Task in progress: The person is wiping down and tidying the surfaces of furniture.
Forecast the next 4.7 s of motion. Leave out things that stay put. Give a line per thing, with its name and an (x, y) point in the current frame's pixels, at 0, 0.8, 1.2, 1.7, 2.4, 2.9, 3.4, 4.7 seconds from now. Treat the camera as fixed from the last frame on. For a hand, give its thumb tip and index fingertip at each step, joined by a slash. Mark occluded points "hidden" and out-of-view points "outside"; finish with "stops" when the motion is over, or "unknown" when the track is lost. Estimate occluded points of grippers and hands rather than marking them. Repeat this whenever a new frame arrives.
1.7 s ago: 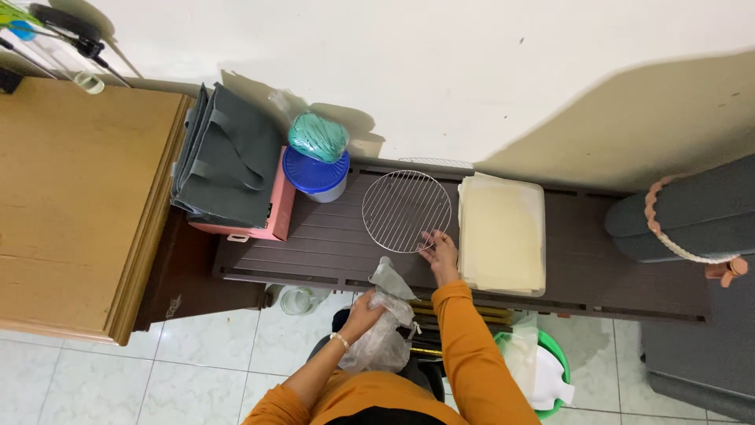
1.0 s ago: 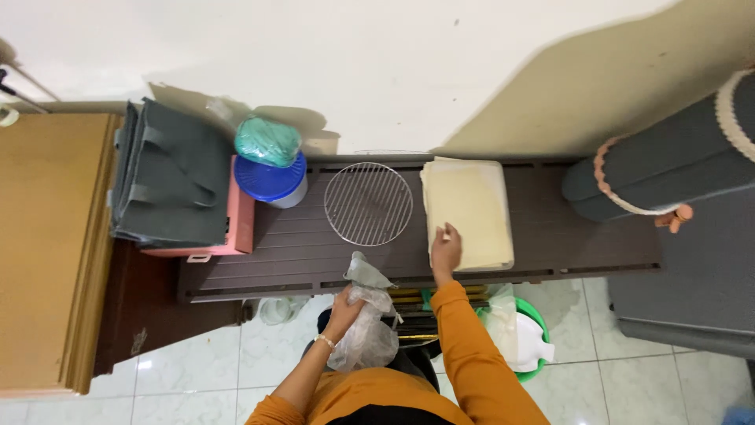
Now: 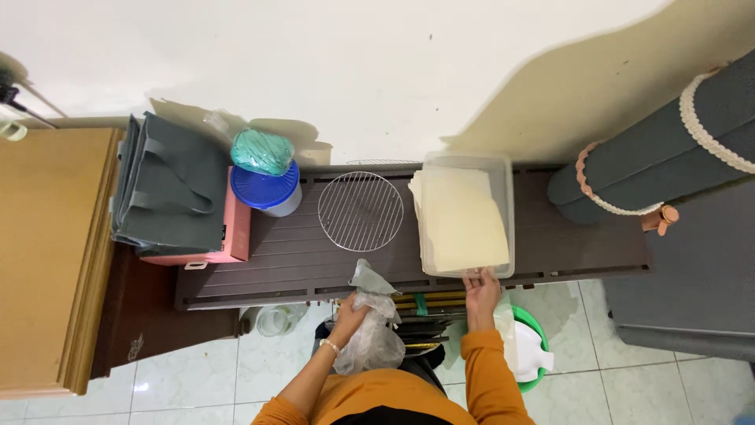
clear plastic tray: (468, 215) (473, 218) (457, 216) (367, 212) (350, 205) stops
stack of cream papers: (458, 220) (458, 220) (458, 220) (458, 220) (458, 220) (424, 207) (435, 205) (572, 196)
translucent plastic bag: (372, 338) (371, 337) (368, 336) (347, 339) (352, 337) (367, 342) (376, 336) (459, 264)
grey cloth: (370, 279) (370, 278) (370, 278) (345, 283) (361, 286) (378, 287) (382, 282) (436, 212)
left hand: (371, 302)/(369, 294) (369, 302)/(360, 290) (370, 301)/(364, 293) (347, 307)/(347, 299) (359, 313)/(357, 304) (374, 316)/(374, 306) (377, 310)/(377, 302) (442, 226)/(438, 228)
right hand: (485, 268)/(486, 264) (489, 261)/(507, 258) (473, 267)/(486, 264) (398, 254)/(407, 247) (438, 257)/(442, 264) (446, 230)/(481, 224) (444, 233)/(455, 233) (578, 255)/(583, 242)

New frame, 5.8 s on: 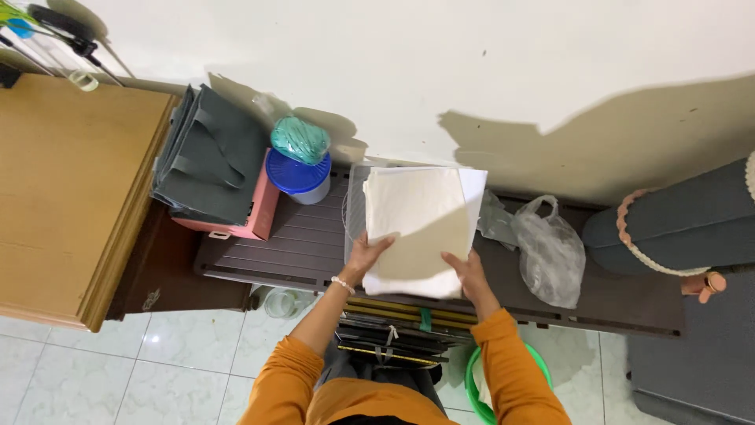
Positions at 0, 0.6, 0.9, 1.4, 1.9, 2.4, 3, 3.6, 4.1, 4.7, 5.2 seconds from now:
stack of cream papers: (420, 230) (410, 227) (410, 225) (397, 219) (399, 215) (402, 213) (390, 199) stops
translucent plastic bag: (550, 253) (550, 253) (550, 253) (550, 253) (550, 253) (550, 253) (550, 253) (590, 228) (496, 244) (423, 282) (409, 298)
left hand: (392, 240)/(388, 233) (379, 232)/(372, 213) (375, 231)/(373, 219) (375, 224)/(368, 223) (376, 222)/(358, 211) (378, 235)/(366, 217) (387, 266)/(371, 244) (398, 290)/(391, 267) (445, 308)/(418, 255) (402, 289)/(403, 278) (381, 303)/(392, 286)
right hand: (444, 253)/(447, 243) (425, 236)/(432, 221) (429, 234)/(430, 229) (427, 233)/(434, 222) (427, 237)/(441, 221) (431, 238)/(442, 224) (488, 244)/(497, 236) (562, 260)/(609, 252) (493, 291)/(497, 277) (448, 276)/(447, 269) (466, 229)/(475, 219)

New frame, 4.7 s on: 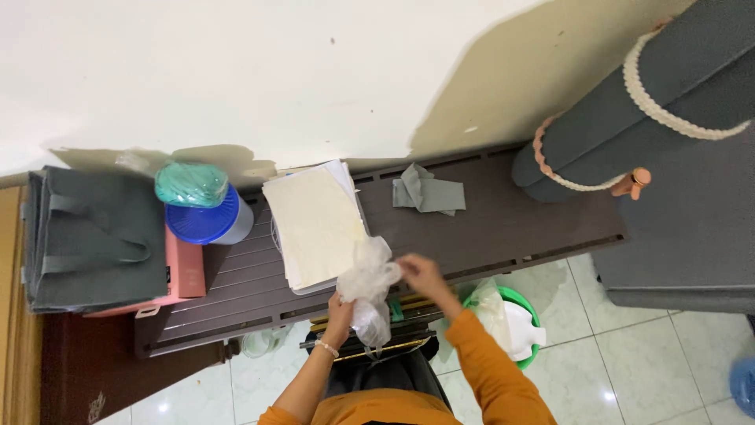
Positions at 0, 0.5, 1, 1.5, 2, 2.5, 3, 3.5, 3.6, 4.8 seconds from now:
clear plastic tray: (321, 231) (321, 231) (321, 231) (321, 231) (321, 231) (321, 231) (321, 231) (303, 227) (306, 225) (308, 220)
stack of cream papers: (316, 226) (316, 226) (316, 226) (316, 226) (316, 226) (316, 226) (316, 226) (296, 222) (300, 220) (305, 212)
translucent plastic bag: (369, 289) (362, 308) (375, 308) (382, 327) (381, 348) (383, 355) (380, 327) (314, 306) (299, 296) (286, 248)
grey cloth: (427, 192) (432, 192) (415, 224) (400, 239) (403, 249) (410, 248) (410, 253) (444, 259) stops
left hand: (358, 295)/(356, 282) (341, 315)/(347, 295) (354, 310)/(358, 295) (365, 321)/(367, 306) (366, 336)/(368, 318) (364, 338)/(368, 320) (363, 325)/(362, 308) (302, 297)/(268, 280) (286, 288)/(264, 267) (275, 246)/(279, 245)
right hand: (398, 270)/(396, 262) (406, 214)/(413, 202) (435, 222)/(437, 221) (388, 259)/(396, 232) (427, 251)/(423, 247) (428, 250)/(436, 237) (387, 234)/(397, 217) (344, 224)/(357, 208) (346, 222)/(362, 206) (353, 236)/(366, 209)

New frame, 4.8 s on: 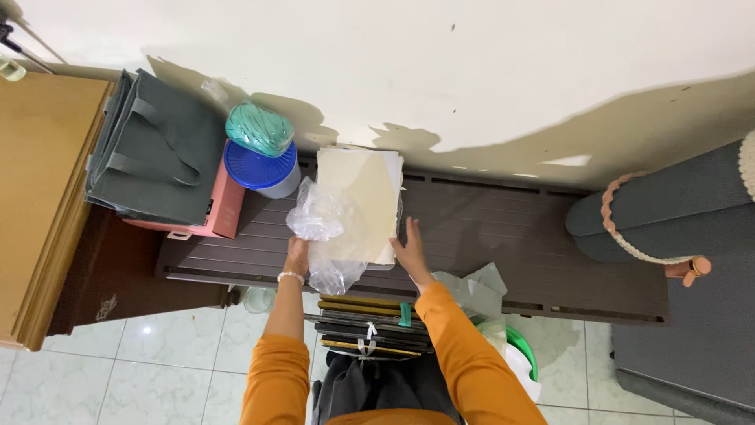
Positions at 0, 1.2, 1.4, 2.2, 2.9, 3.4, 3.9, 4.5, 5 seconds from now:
clear plastic tray: (356, 214) (344, 226) stops
stack of cream papers: (357, 205) (343, 218) stops
translucent plastic bag: (324, 233) (418, 340) (425, 337) (441, 328) (438, 330) (434, 331) (438, 326) (438, 330) (425, 358)
grey cloth: (474, 292) (434, 251) (429, 244) (472, 207) (436, 221) (406, 202) (434, 217) (504, 271) (424, 251)
left hand: (312, 226)/(315, 225) (415, 327)/(417, 317) (421, 320)/(419, 303) (422, 317)/(423, 305) (421, 316)/(420, 306) (420, 320)/(421, 308) (423, 316)/(422, 307) (418, 321)/(421, 309) (400, 353)/(405, 338)
right hand: (391, 239)/(411, 216) (415, 281)/(416, 257) (412, 269)/(413, 246) (453, 225)/(455, 202) (417, 246)/(419, 222) (388, 226)/(385, 206) (418, 241)/(416, 220) (479, 286)/(487, 264) (408, 274)/(407, 250)

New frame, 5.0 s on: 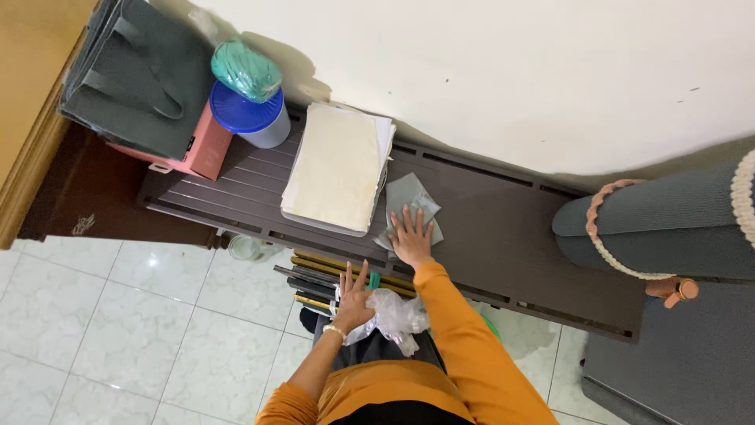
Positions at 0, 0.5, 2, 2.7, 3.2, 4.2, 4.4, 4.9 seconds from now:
translucent plastic bag: (393, 318) (389, 316) (406, 289) (405, 288) (400, 293) (398, 290) stops
grey cloth: (409, 213) (413, 237) (511, 285) (536, 287) (505, 250) (541, 278) (588, 298) (549, 303)
left hand: (369, 308)/(376, 296) (365, 303)/(373, 290) (398, 278)/(385, 267) (396, 276)/(378, 245) (396, 279)/(374, 246) (394, 277)/(371, 243) stops
right hand: (390, 235)/(393, 212) (399, 264)/(397, 243) (489, 308)/(494, 286) (503, 298)/(517, 278) (481, 266)/(486, 245) (518, 294)/(525, 273) (563, 301)/(579, 283) (520, 297)/(543, 285)

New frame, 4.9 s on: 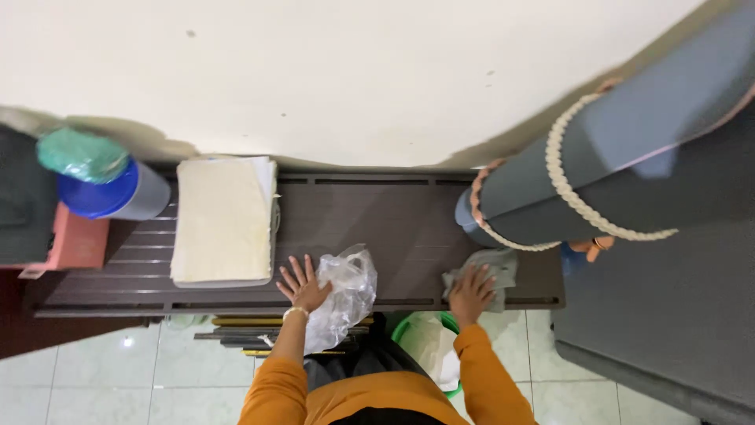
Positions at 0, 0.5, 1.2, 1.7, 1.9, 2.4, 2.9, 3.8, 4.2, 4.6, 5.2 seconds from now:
translucent plastic bag: (341, 295) (342, 295) (323, 312) (243, 364) (235, 372) (232, 370) (232, 370) (257, 323) (269, 312) (284, 273) (308, 251)
grey cloth: (484, 276) (387, 256) (382, 249) (351, 262) (358, 267) (281, 287) (332, 280) (373, 387) (360, 407) outside outside
left hand: (334, 282)/(305, 253) (333, 282)/(306, 253) (300, 315)/(309, 292) (223, 365)/(224, 345) (210, 375)/(215, 353) (208, 372)/(210, 351) (210, 369)/(210, 351) (234, 326)/(244, 317) (248, 315)/(269, 315) (269, 281)/(291, 281) (302, 259)/(310, 253)
right hand: (457, 277)/(475, 260) (377, 291)/(372, 269) (366, 279)/(366, 253) (335, 286)/(337, 267) (337, 277)/(346, 259) (282, 315)/(260, 295) (341, 309)/(318, 291) (382, 397)/(386, 376) (367, 422)/(372, 403) outside outside

